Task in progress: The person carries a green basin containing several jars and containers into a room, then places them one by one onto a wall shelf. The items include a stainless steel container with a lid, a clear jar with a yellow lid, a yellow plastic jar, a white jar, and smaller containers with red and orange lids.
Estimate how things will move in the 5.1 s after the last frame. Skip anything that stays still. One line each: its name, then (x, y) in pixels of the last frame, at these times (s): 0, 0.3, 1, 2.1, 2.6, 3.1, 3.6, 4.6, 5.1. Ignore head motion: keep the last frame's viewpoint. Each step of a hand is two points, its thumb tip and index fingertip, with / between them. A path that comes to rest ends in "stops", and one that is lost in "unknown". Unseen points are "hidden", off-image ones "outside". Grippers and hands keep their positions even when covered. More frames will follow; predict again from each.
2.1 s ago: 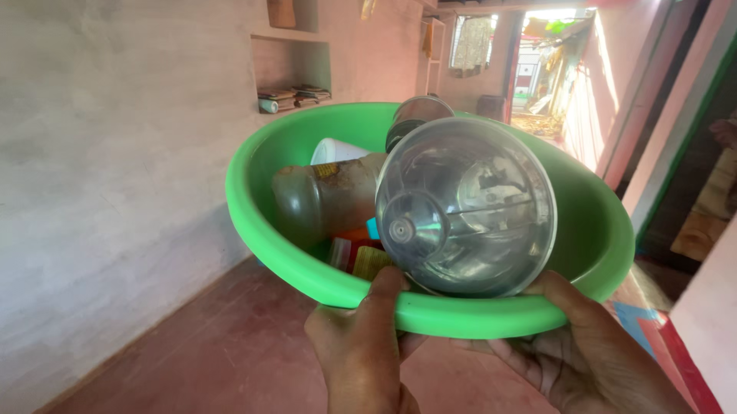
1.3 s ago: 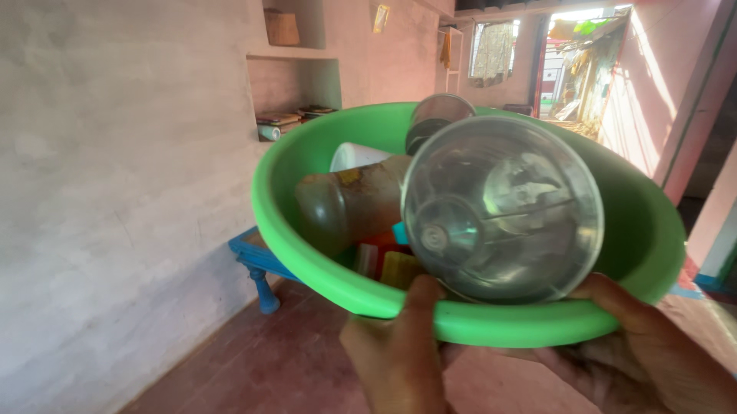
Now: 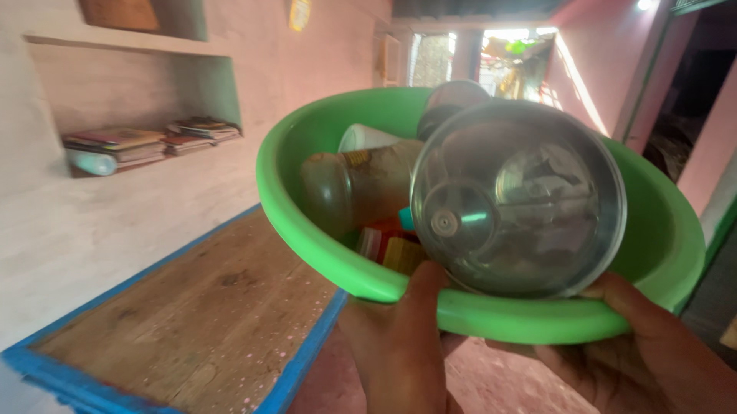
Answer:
green plastic basin: (479, 216) (466, 206) (473, 192) (492, 179) (488, 173) (503, 158) (507, 138) (484, 119) (475, 110)
steel mixer jar with clear domed lid: (518, 199) (498, 191) (503, 183) (518, 170) (512, 164) (522, 151) (525, 132) (495, 116) (483, 107)
clear jar with yellow lid: (359, 186) (365, 180) (387, 166) (406, 151) (412, 151) (438, 140) (451, 124) (445, 111) (442, 102)
left hand: (437, 269)/(377, 235) (428, 239)/(408, 233) (436, 222)/(405, 193) (445, 191)/(437, 193) (450, 190)/(443, 189) (474, 164)/(468, 161) (488, 146)/(485, 148) (470, 131)/(467, 135) (463, 119)/(460, 123)
right hand: (577, 277)/(556, 298) (553, 261)/(545, 282) (551, 250)/(533, 270) (566, 240)/(553, 252) (562, 223)/(546, 237) (567, 204)/(556, 213) (565, 171)/(553, 180) (503, 133)/(498, 140) (501, 124)/(498, 132)

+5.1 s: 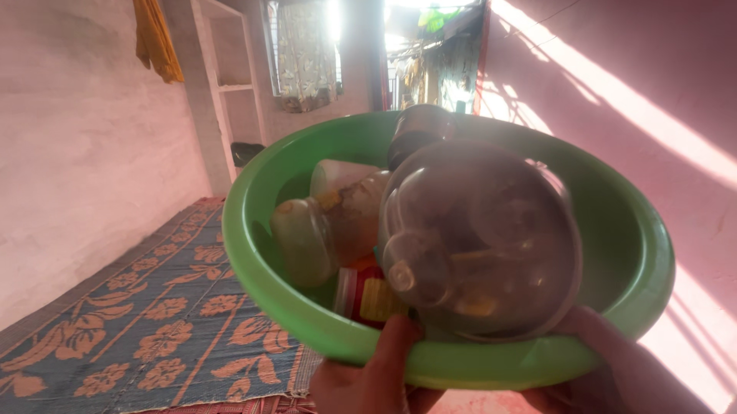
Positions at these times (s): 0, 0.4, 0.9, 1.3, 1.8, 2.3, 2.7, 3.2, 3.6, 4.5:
green plastic basin: (448, 250) (410, 198) (385, 158) (375, 147) (366, 136) (375, 129) (379, 123) (379, 117) (378, 115) (344, 114)
steel mixer jar with clear domed lid: (479, 240) (428, 190) (396, 150) (383, 141) (373, 131) (381, 125) (385, 119) (384, 114) (383, 112) (348, 110)
clear jar with yellow lid: (328, 227) (337, 183) (336, 149) (339, 137) (337, 128) (351, 121) (358, 115) (361, 110) (361, 108) (334, 106)
left hand: (414, 315)/(403, 317) (386, 236)/(383, 240) (369, 183)/(370, 187) (359, 168)/(361, 175) (355, 154)/(356, 161) (365, 145)/(364, 150) (369, 137)/(367, 142) (372, 132)/(371, 138) (373, 131)/(372, 135) (343, 124)/(342, 129)
right hand: (556, 311)/(534, 317) (492, 239)/(473, 254) (438, 182)/(427, 192) (417, 170)/(410, 178) (399, 157)/(395, 163) (402, 144)/(398, 148) (406, 140)/(401, 146) (400, 130)/(396, 138) (399, 125)/(394, 131) (364, 127)/(361, 132)

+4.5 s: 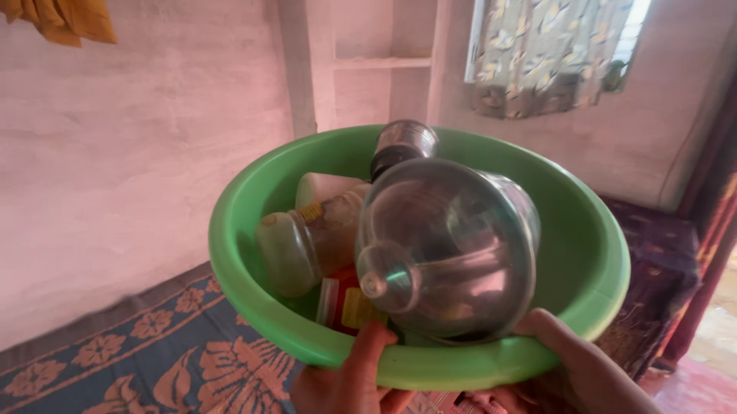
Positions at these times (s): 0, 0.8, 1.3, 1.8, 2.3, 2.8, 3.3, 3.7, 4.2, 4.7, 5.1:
green plastic basin: (419, 255) (370, 214) (374, 254) (361, 276) (358, 297) (348, 311) stops
steel mixer jar with clear domed lid: (447, 248) (393, 219) (378, 243) (369, 254) (366, 277) (354, 337) stops
clear jar with yellow lid: (311, 239) (321, 210) (337, 258) (331, 277) (330, 296) (328, 306) stops
left hand: (389, 314)/(385, 327) (368, 259)/(364, 270) (369, 306)/(365, 316) (353, 319)/(348, 333) (341, 347)/(337, 359) (321, 341)/(311, 350) (333, 314)/(325, 299) (327, 310)/(320, 283) (314, 324)/(314, 297) (315, 340)/(310, 311) (311, 350)/(307, 320)
right hand: (530, 322)/(512, 329) (436, 257)/(429, 272) (419, 287)/(414, 302) (396, 306)/(392, 321) (389, 332)/(388, 350) (383, 333)/(381, 341) (378, 301)/(371, 300) (374, 289)/(361, 286) (370, 320)/(336, 299) (378, 361)/(324, 340) (367, 360)/(326, 330)

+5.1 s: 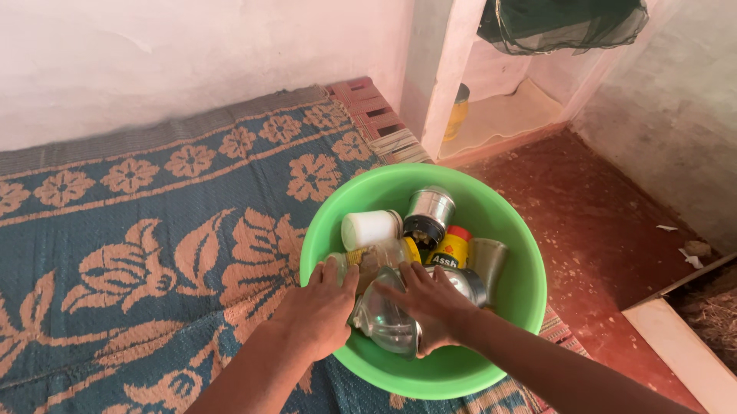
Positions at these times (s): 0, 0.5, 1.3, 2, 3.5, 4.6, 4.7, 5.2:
steel mixer jar with clear domed lid: (415, 308) (420, 299) (651, 114) hidden outside outside outside outside
left hand: (336, 324)/(348, 264) (367, 336)/(350, 251) (619, 264)/(471, 67) unknown
right hand: (427, 360)/(377, 282) (418, 334)/(440, 239) (684, 195)/outside unknown

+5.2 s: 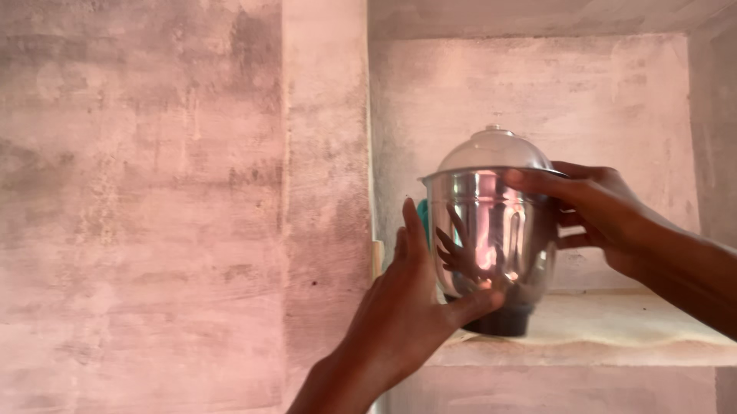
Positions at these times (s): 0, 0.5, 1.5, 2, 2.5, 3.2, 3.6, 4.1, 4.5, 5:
steel mixer jar with clear domed lid: (493, 233) (451, 229) (411, 247) (423, 244) (422, 246) (429, 239) (429, 239) (429, 239) (429, 239) hidden
left hand: (500, 296)/(400, 210) (474, 267)/(399, 225) (439, 312)/(394, 251) (439, 312)/(390, 254) (424, 303)/(401, 247) (380, 320)/(396, 265) (358, 348)/(368, 262) (308, 406)/(333, 306) outside/(234, 372) unknown
right hand: (518, 178)/(526, 178) (446, 201)/(461, 193) (412, 224)/(433, 215) (416, 250)/(425, 239) (417, 254)/(448, 231) (408, 323)/(403, 268) (387, 348)/(374, 263) (359, 394)/(349, 298) outside/(267, 362) outside

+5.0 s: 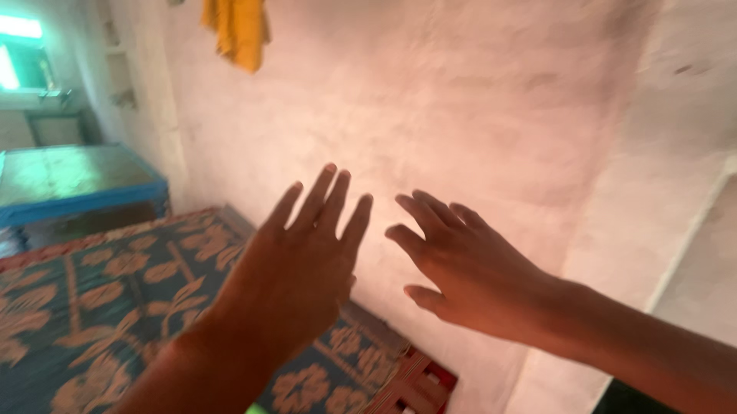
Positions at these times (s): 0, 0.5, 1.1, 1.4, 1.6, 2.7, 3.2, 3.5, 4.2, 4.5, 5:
clear jar with yellow lid: hidden outside outside outside outside (184, 369) (238, 331) (319, 324) (600, 223) outside outside
left hand: (352, 264)/(367, 189) (174, 361)/(190, 301) outside outside outside (229, 368)/(193, 289) (270, 273)/(275, 234) (334, 282)/(344, 227) (629, 161)/(582, 144) outside outside
right hand: (414, 290)/(391, 225) (234, 346)/(198, 311) outside outside outside (205, 397)/(223, 328) (267, 311)/(276, 262) (379, 272)/(354, 281) (553, 267)/(600, 150) outside outside

